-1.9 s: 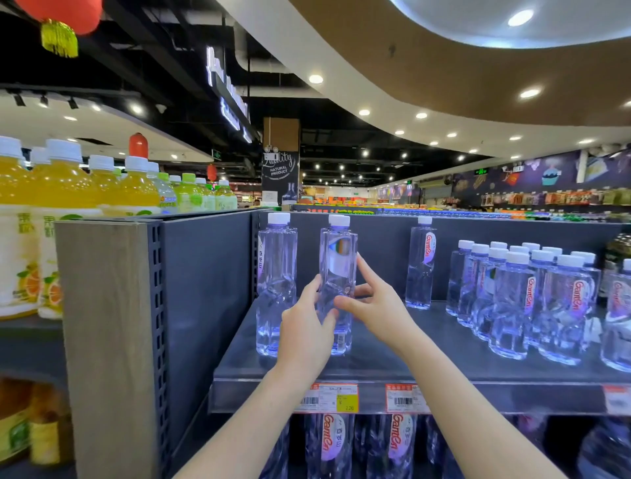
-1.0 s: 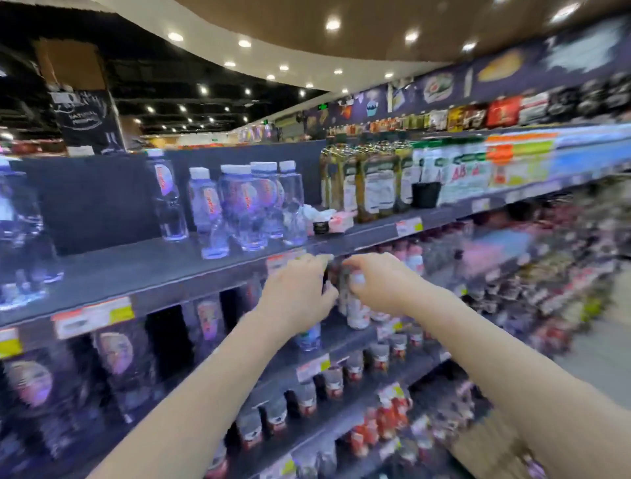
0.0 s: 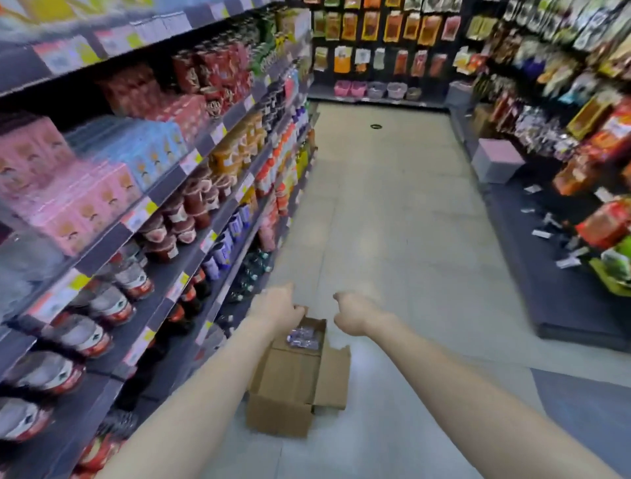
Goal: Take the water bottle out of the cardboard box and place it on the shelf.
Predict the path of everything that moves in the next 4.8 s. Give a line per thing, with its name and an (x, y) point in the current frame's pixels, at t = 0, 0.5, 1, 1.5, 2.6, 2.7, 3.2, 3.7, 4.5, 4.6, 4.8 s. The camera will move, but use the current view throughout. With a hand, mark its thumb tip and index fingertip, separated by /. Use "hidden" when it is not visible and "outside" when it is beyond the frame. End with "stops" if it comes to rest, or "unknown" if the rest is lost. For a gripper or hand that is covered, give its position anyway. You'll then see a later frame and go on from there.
small clear water bottle: (303, 343) (303, 343) (303, 343) (303, 343) (302, 343) (299, 345) (285, 347) (245, 309) (204, 252) (192, 292) hidden
small clear water bottle: (304, 334) (304, 334) (304, 334) (304, 334) (295, 334) (297, 337) (288, 333) (257, 281) (232, 146) (238, 138) (210, 220)
left hand: (301, 307)/(292, 291) (312, 272)/(300, 271) (299, 295)/(288, 305) (284, 317)/(284, 325) (302, 338)/(300, 345) (299, 338)/(299, 346) (287, 340)/(279, 347) (254, 302)/(240, 308) (231, 196)/(59, 260) (216, 222)/outside unknown
right hand: (340, 318)/(338, 299) (339, 263)/(337, 262) (314, 269)/(310, 272) (301, 296)/(301, 298) (295, 332)/(291, 325) (295, 337)/(291, 329) (288, 336)/(286, 329) (262, 285)/(255, 277) (248, 162)/(171, 120) (261, 161)/(153, 100) unknown

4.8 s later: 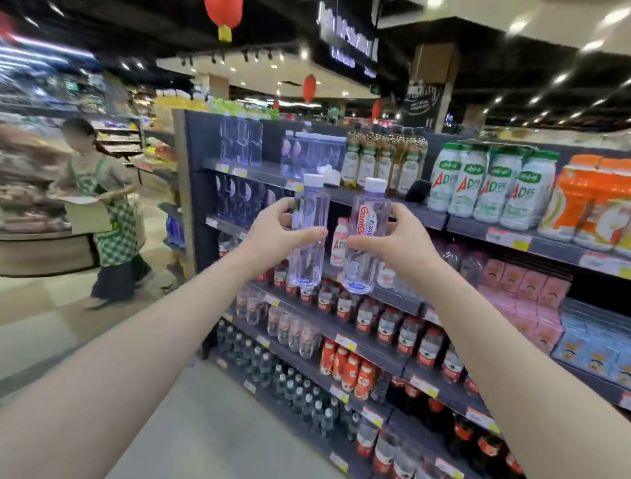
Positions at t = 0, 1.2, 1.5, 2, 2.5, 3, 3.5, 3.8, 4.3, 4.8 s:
small clear water bottle: (309, 231) (182, 153) (202, 149) (224, 141) (236, 140) (243, 143) (246, 145) (251, 145) (265, 149) (268, 150)
small clear water bottle: (367, 237) (196, 144) (205, 137) (217, 132) (237, 138) (251, 140) (254, 140) (246, 133) (246, 133) hidden
left hand: (328, 230)/(309, 208) (194, 156)/(193, 146) (211, 149)/(214, 141) (232, 144)/(232, 136) (242, 142)/(246, 136) (249, 146)/(253, 140) (252, 147)/(257, 141) (257, 146)/(260, 140) (269, 151)/(271, 144) (271, 154)/(275, 149)
right hand: (344, 237)/(370, 210) (208, 153)/(223, 143) (221, 148)/(232, 138) (239, 142)/(252, 135) (261, 150)/(270, 142) (275, 150)/(289, 144) (278, 152)/(292, 147) (275, 156)/(282, 155) (265, 156)/(277, 152) (270, 157)/(275, 157)

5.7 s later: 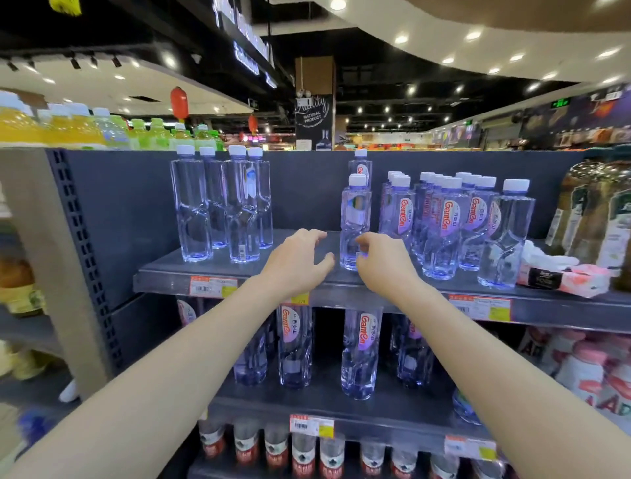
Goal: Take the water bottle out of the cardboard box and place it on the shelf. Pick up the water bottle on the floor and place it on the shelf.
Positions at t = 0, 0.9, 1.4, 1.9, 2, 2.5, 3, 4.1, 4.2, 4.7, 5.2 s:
left hand: (330, 254)/(322, 234) outside/(203, 427) outside outside outside outside outside outside outside outside outside/(67, 462)
right hand: (367, 258)/(357, 239) outside outside outside outside outside outside outside outside outside outside/(118, 460)

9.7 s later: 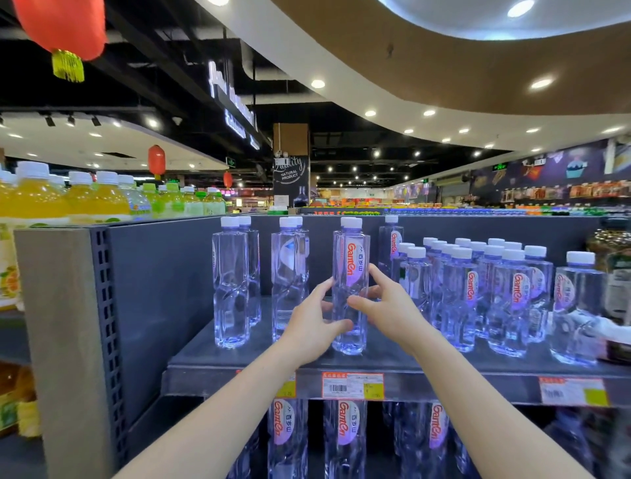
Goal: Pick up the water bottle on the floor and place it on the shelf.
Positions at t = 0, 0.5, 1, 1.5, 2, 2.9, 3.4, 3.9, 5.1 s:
left hand: (351, 320)/(336, 275) (351, 317)/(334, 274) (352, 317)/(335, 273) (329, 305)/(328, 292) (305, 310)/(272, 282) (296, 304)/(275, 292) (292, 304)/(278, 297) (285, 305)/(278, 297) (221, 309)/(212, 287)
right hand: (349, 295)/(353, 261) (349, 292)/(352, 260) (351, 292)/(353, 258) (351, 300)/(361, 271) (311, 306)/(311, 289) (296, 310)/(305, 303) (291, 312)/(306, 289) (286, 309)/(301, 292) (245, 325)/(254, 296)

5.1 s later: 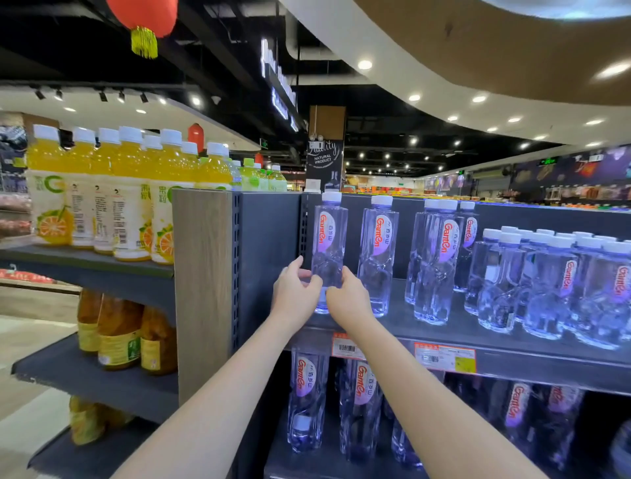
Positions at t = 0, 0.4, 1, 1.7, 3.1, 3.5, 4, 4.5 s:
left hand: (314, 277)/(302, 257) (316, 276)/(312, 264) (316, 274)/(313, 264) (497, 311)/(495, 298) (513, 309)/(481, 289) (520, 301)/(477, 287) (503, 302)/(475, 286) (500, 302)/(478, 283)
right hand: (338, 293)/(341, 269) (323, 287)/(334, 273) (332, 290)/(340, 269) (524, 309)/(525, 307) (518, 312)/(513, 288) (527, 321)/(505, 288) (512, 304)/(506, 285) (502, 305)/(512, 279)

